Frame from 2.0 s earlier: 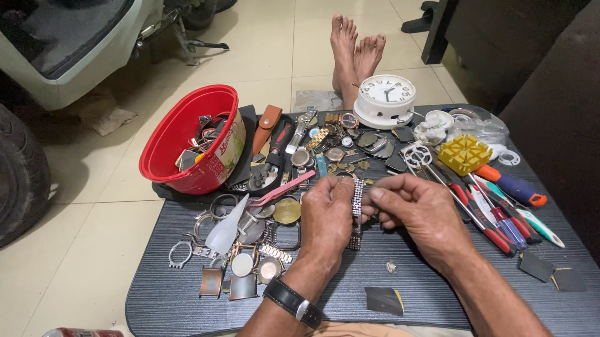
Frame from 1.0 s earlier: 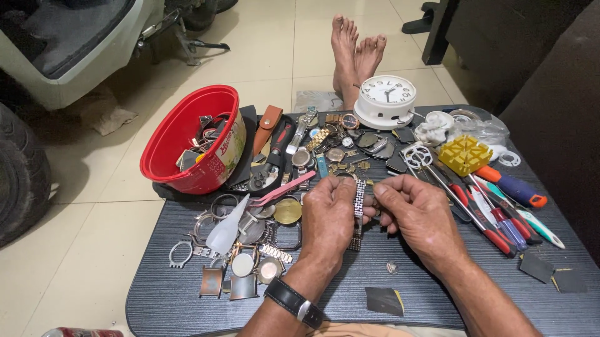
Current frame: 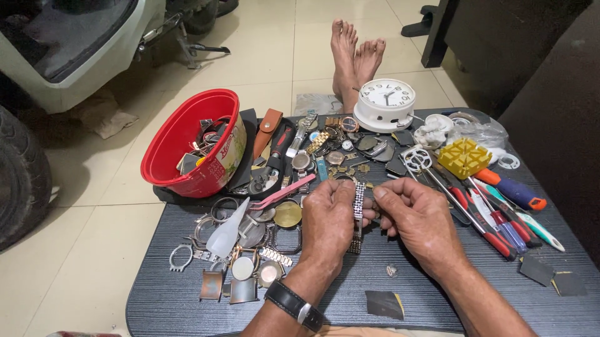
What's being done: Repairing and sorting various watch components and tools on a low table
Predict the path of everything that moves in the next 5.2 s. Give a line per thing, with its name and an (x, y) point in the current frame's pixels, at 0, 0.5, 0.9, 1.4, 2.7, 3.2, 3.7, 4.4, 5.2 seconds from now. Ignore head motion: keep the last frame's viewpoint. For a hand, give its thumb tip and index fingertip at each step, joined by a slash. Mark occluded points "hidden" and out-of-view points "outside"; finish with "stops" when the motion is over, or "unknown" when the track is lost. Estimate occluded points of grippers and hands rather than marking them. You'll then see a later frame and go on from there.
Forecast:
right hand: (376, 192)/(374, 195) (377, 191)/(375, 195) (373, 196)/(371, 196) (391, 188)/(386, 178) (376, 191)/(389, 180) (375, 192)/(388, 181) (374, 194)/(387, 182) (377, 194)/(382, 184) (380, 193)/(387, 183)

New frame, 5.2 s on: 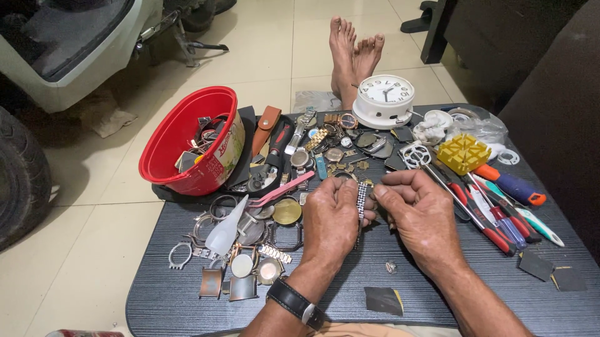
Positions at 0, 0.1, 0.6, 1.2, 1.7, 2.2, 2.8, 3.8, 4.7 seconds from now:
right hand: (380, 190)/(386, 180) (379, 189)/(385, 180) (379, 191)/(387, 183) (376, 192)/(382, 183) (378, 197)/(369, 183) (381, 201)/(372, 187) (368, 198)/(367, 193) (369, 191)/(366, 191) (370, 189)/(368, 190)

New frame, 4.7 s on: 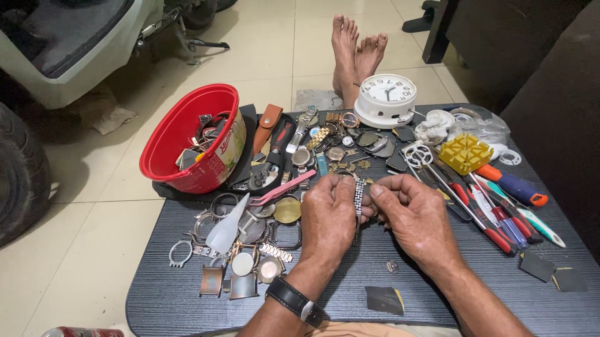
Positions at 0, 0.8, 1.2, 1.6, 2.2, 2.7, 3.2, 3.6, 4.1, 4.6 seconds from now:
left hand: (344, 181)/(353, 187) (353, 184)/(361, 191) (355, 186)/(364, 194) (346, 181)/(356, 188) stops
right hand: (371, 188)/(369, 189) (376, 184)/(379, 181) (376, 185)/(380, 181) (376, 191)/(375, 191) (379, 192)/(378, 193) (376, 190)/(376, 191) (375, 191)/(374, 192) (369, 192)/(369, 192) stops

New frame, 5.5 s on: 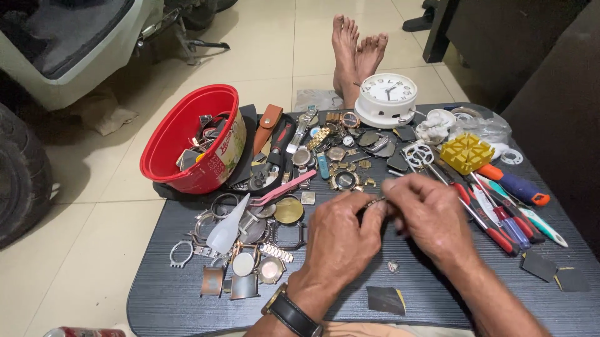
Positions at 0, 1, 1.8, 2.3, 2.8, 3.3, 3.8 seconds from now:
silver link-band wristwatch: (374, 202) (372, 210) (375, 213) (375, 210) (361, 191) (344, 166) (328, 179)
small steel watchmaker's hammer: (457, 194) (435, 153) (419, 209) (417, 207) (448, 174) (462, 209) (462, 209)
left hand: (377, 208)/(376, 211) (380, 213)/(374, 212) (380, 215)/(376, 213) (379, 215)/(374, 213) (370, 185)/(375, 179) (368, 181)/(357, 160) (360, 193)/(342, 165)
right hand: (387, 189)/(384, 202) (445, 166)/(454, 172) (436, 229)/(441, 230) (433, 227)/(438, 227) (461, 188)/(466, 186) (367, 232)/(366, 198) (362, 216)/(358, 204)

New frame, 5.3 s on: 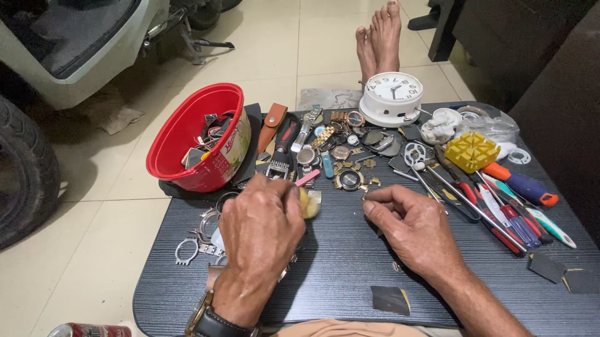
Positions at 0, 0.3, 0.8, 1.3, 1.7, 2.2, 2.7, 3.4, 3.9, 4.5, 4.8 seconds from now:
thin metal file: (427, 187) (427, 187) (427, 187) (427, 187) (427, 187) (427, 187) (427, 187) (427, 187) (427, 187) (399, 178) (422, 190)
large brass disc: (305, 201) (292, 183) (342, 204) (346, 203) (344, 201) (352, 202) (351, 203) (357, 208) (360, 212) (362, 214) (380, 209)
left hand: (291, 190)/(290, 194) (275, 171)/(279, 181) (335, 209)/(334, 207) (340, 208)/(336, 207) (339, 205)/(336, 204) (346, 207)/(345, 207) (351, 212)/(347, 202) (354, 216)/(351, 197) (356, 219)/(353, 196) (354, 220)/(353, 194) (372, 208)/(370, 203)
right hand: (369, 211)/(367, 206) (368, 209)/(365, 204) (345, 222)/(357, 216) (360, 198)/(356, 181) (380, 250)/(378, 248) (389, 223)/(393, 215) (391, 212)/(396, 203) (415, 197)/(424, 191) (450, 173)/(456, 168) (412, 185)/(416, 189) (416, 202)/(421, 164)

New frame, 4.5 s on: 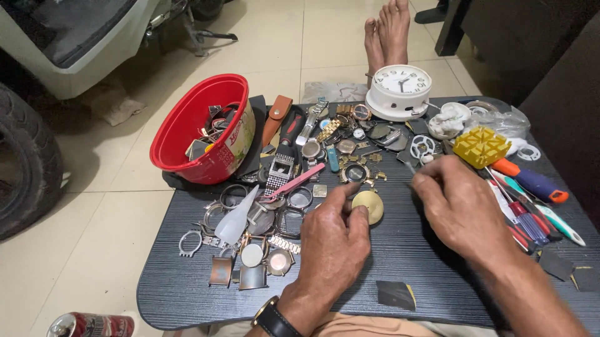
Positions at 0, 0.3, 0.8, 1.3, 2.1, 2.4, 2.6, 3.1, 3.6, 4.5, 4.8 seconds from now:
thin metal file: (412, 168) (436, 181) (445, 198) (448, 208) (454, 205) (450, 208) stops
large brass disc: (367, 207) (386, 203) (389, 192) (397, 201) stops
left hand: (359, 213)/(359, 187) (378, 201)/(375, 197) (389, 200)/(387, 179) (396, 203)/(392, 196) (398, 199)/(399, 185) (395, 196)/(398, 184) stops
right hand: (418, 179)/(423, 183) (422, 196)/(428, 158) (410, 204)/(418, 204) (413, 205)/(410, 204) (424, 203)/(414, 203) (419, 204)/(418, 205) (422, 202)/(422, 202) (419, 204)/(420, 205) stops

